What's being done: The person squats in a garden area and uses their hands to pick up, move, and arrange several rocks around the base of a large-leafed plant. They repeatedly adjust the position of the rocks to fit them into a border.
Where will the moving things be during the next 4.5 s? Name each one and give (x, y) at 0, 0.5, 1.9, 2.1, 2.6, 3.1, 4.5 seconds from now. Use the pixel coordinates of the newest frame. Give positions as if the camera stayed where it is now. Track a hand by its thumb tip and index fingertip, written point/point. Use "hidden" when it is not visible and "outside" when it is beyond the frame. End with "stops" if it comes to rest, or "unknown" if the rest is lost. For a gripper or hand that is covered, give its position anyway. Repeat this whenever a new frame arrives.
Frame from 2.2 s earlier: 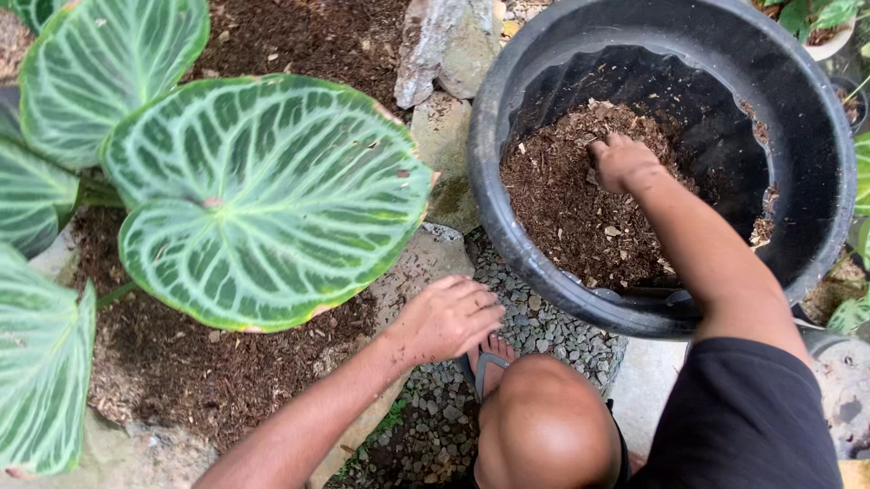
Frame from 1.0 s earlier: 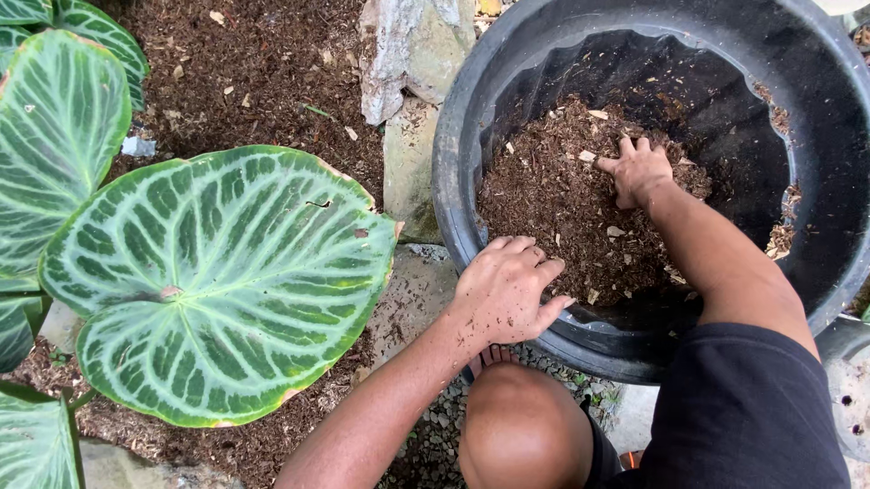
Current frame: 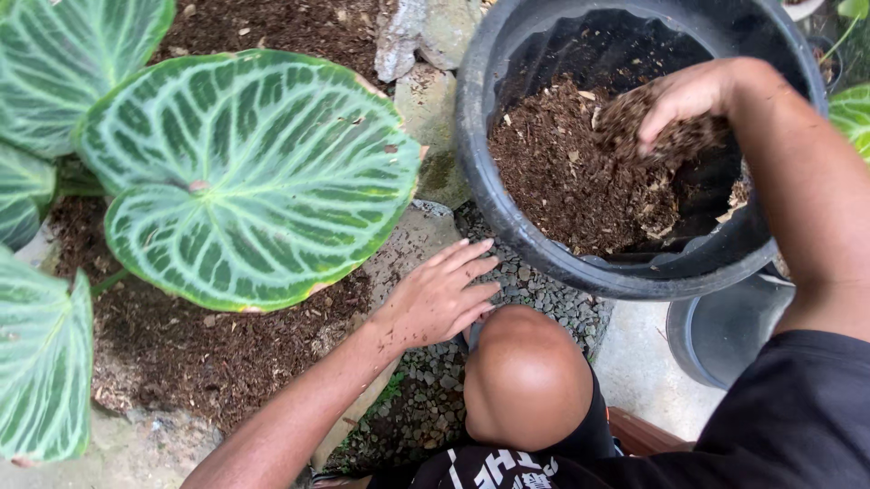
handful of brown potting mix: (655, 129) (508, 72) hidden hidden hidden hidden hidden
left hand: (488, 312)/(492, 287) (452, 355)/(450, 331) (333, 321)/(323, 308) (324, 316)/(320, 305) (302, 315)/(301, 306) (300, 324)/(297, 311) (180, 446)/(184, 427)
right hand: (646, 143)/(643, 142) (489, 178)/(507, 155) (355, 269)/(349, 237) (387, 262)/(423, 237) (335, 356)/(312, 312) (351, 300)/(321, 301) (291, 404)/(261, 397)

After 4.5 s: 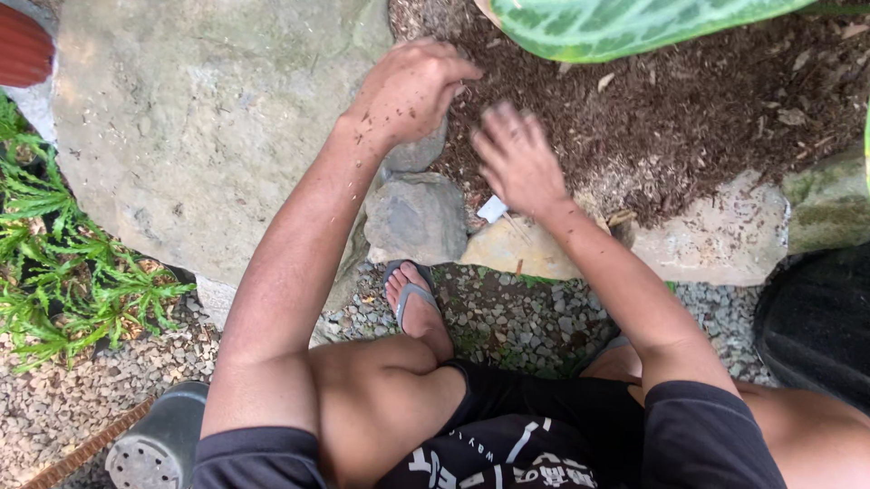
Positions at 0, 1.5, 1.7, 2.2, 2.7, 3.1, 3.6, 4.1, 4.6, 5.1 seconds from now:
white plant label on a wooden stick: (495, 211) (515, 174) (528, 174) (496, 178) (496, 122) (551, 165) (604, 165) (707, 148) (736, 121) (698, 201)
left hand: (452, 81)/(475, 74) (449, 80)/(454, 63) (461, 87)/(467, 69) (448, 109)/(441, 50) (450, 92)/(421, 42) (487, 114)/(476, 64) (534, 166)/(538, 102) (575, 167)/(582, 91) (596, 153)/(599, 72) (567, 204)/(609, 197)
right hand: (482, 170)/(478, 129) (515, 199)/(507, 150) (524, 193)/(522, 151) (498, 193)/(498, 151) (496, 139)/(500, 94) (552, 178)/(557, 134) (609, 182)/(617, 140) (687, 149)/(747, 131) (721, 139)/(758, 124) (784, 222)/(801, 189)

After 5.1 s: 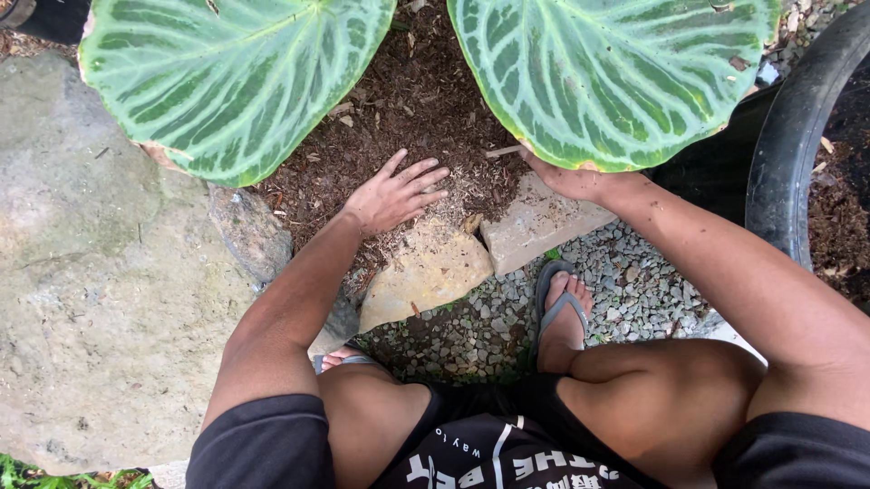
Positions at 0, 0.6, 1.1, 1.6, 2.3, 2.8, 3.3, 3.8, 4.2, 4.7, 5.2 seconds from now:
white plant label on a wooden stick: (508, 151) hidden hidden hidden hidden (596, 237) (797, 293) (729, 251) stops
flat pinkish-gray rock: (540, 224) (540, 224) (540, 224) (540, 224) (540, 224) (540, 224) (540, 224) (540, 224) (540, 224) (532, 236) (522, 237)
left hand: (422, 214)/(449, 188) (469, 231)/(501, 206) (451, 178)/(467, 166) (475, 190)/(479, 161) unknown
right hand: (575, 127)/(564, 98) (550, 120)/(549, 98) (553, 121)/(555, 91) (547, 119)/(551, 82) (545, 126)/(549, 80) (643, 224)/(638, 187) (779, 299)/(809, 287) (818, 239)/outside (588, 230)/(606, 212) (556, 192)/(593, 198) (565, 192)/(572, 213)

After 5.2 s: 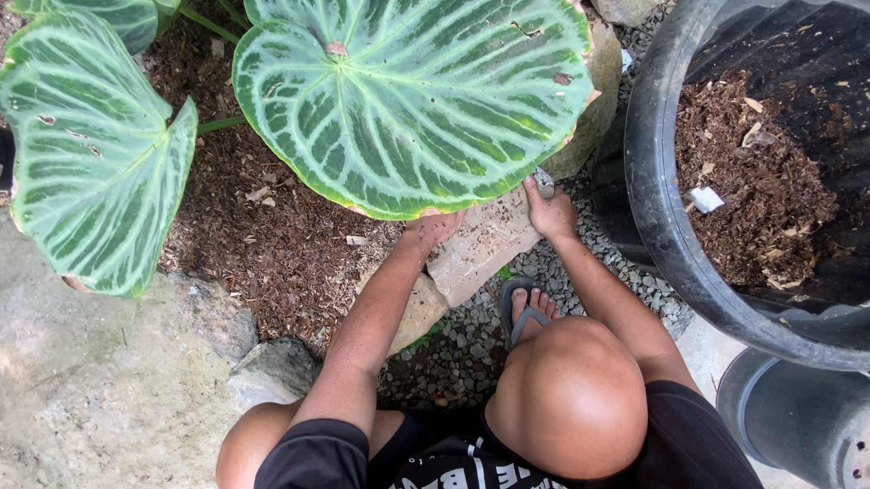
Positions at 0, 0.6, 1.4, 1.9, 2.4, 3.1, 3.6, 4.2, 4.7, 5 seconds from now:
flat pinkish-gray rock: (485, 240) (489, 245) (497, 235) (491, 237) (483, 242) (493, 239) (491, 240) (497, 248) (490, 256) (486, 261)
left hand: (429, 205)/(452, 191) (453, 220)/(453, 224) (486, 232)/(446, 213) (481, 244)/(438, 222) (453, 293)/(452, 309) (483, 248)/(434, 226) (487, 246)/(427, 234) (498, 230)/(448, 209) (441, 175)/(468, 167) (451, 184)/(468, 182)
right hand: (524, 181)/(547, 196) (525, 187)/(555, 188) (449, 174)/(448, 155) (448, 174)/(449, 152) (450, 172)/(454, 150) (465, 172)/(475, 150) (471, 170)/(481, 147) (488, 179)/(506, 154) (488, 185)/(510, 158) (523, 215)/(558, 190)

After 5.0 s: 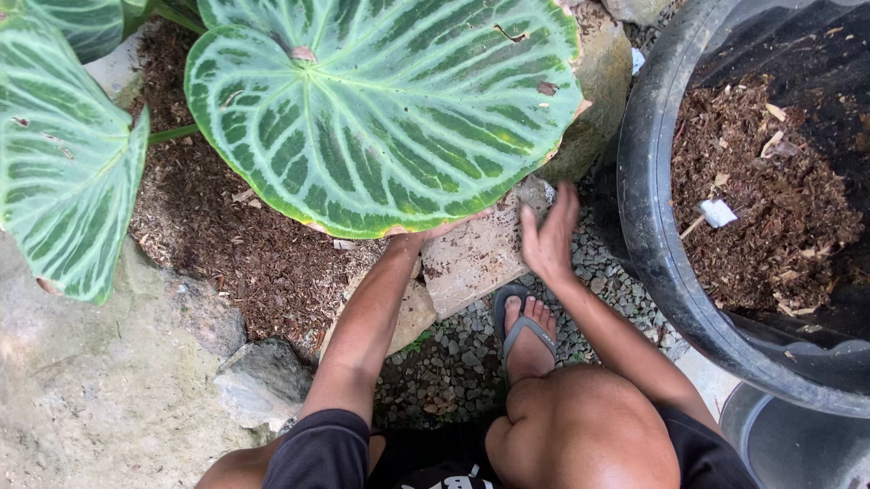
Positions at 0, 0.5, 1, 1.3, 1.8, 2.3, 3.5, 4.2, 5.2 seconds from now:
flat pinkish-gray rock: (480, 255) (491, 252) (499, 254) (499, 253) (500, 257) (485, 266) (478, 242) (455, 235) (455, 235)
left hand: (451, 170)/(472, 166) (490, 228)/(484, 182) (508, 252)/(478, 229) (505, 251)/(478, 248) (505, 262)/(478, 209) (511, 257)/(474, 195) (404, 218)/(405, 211) (343, 317)/(342, 299) (314, 298)/(337, 276)
right hand: (527, 206)/(568, 181) (556, 229)/(539, 237) (562, 232)/(535, 230) (555, 221)/(526, 225) (557, 218)/(534, 225) (508, 210)/(533, 175) (488, 180)/(498, 159) (362, 317)/(347, 278) (363, 330)/(355, 267)

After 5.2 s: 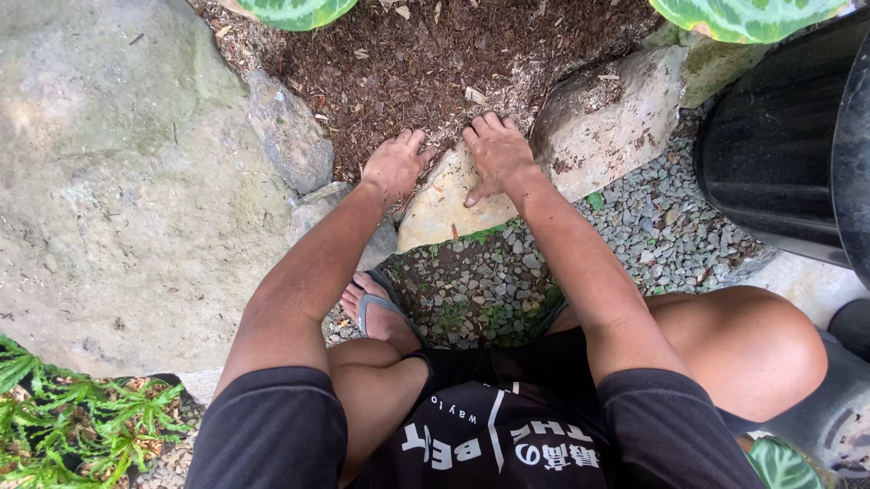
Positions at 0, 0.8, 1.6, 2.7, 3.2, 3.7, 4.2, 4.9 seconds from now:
terracotta-colored pot with a veined-leaf plant: (723, 423) (723, 423) (723, 423) (618, 371) (647, 380) (619, 366) (666, 369) (676, 424)
left hand: (404, 165)/(433, 149) (453, 161)/(439, 170) (500, 138)/(502, 120) (784, 292)/(811, 284) (802, 302)/(825, 294) (803, 300)/(824, 291) (796, 294)/(815, 287) (717, 253)/(725, 250)
right hand: (471, 211)/(472, 141) (456, 179)/(472, 152) (465, 167)/(481, 146) (619, 362)/(611, 359) (634, 383)/(622, 378) (609, 393)/(588, 379) (643, 387)/(622, 373) (719, 405)/(696, 395)

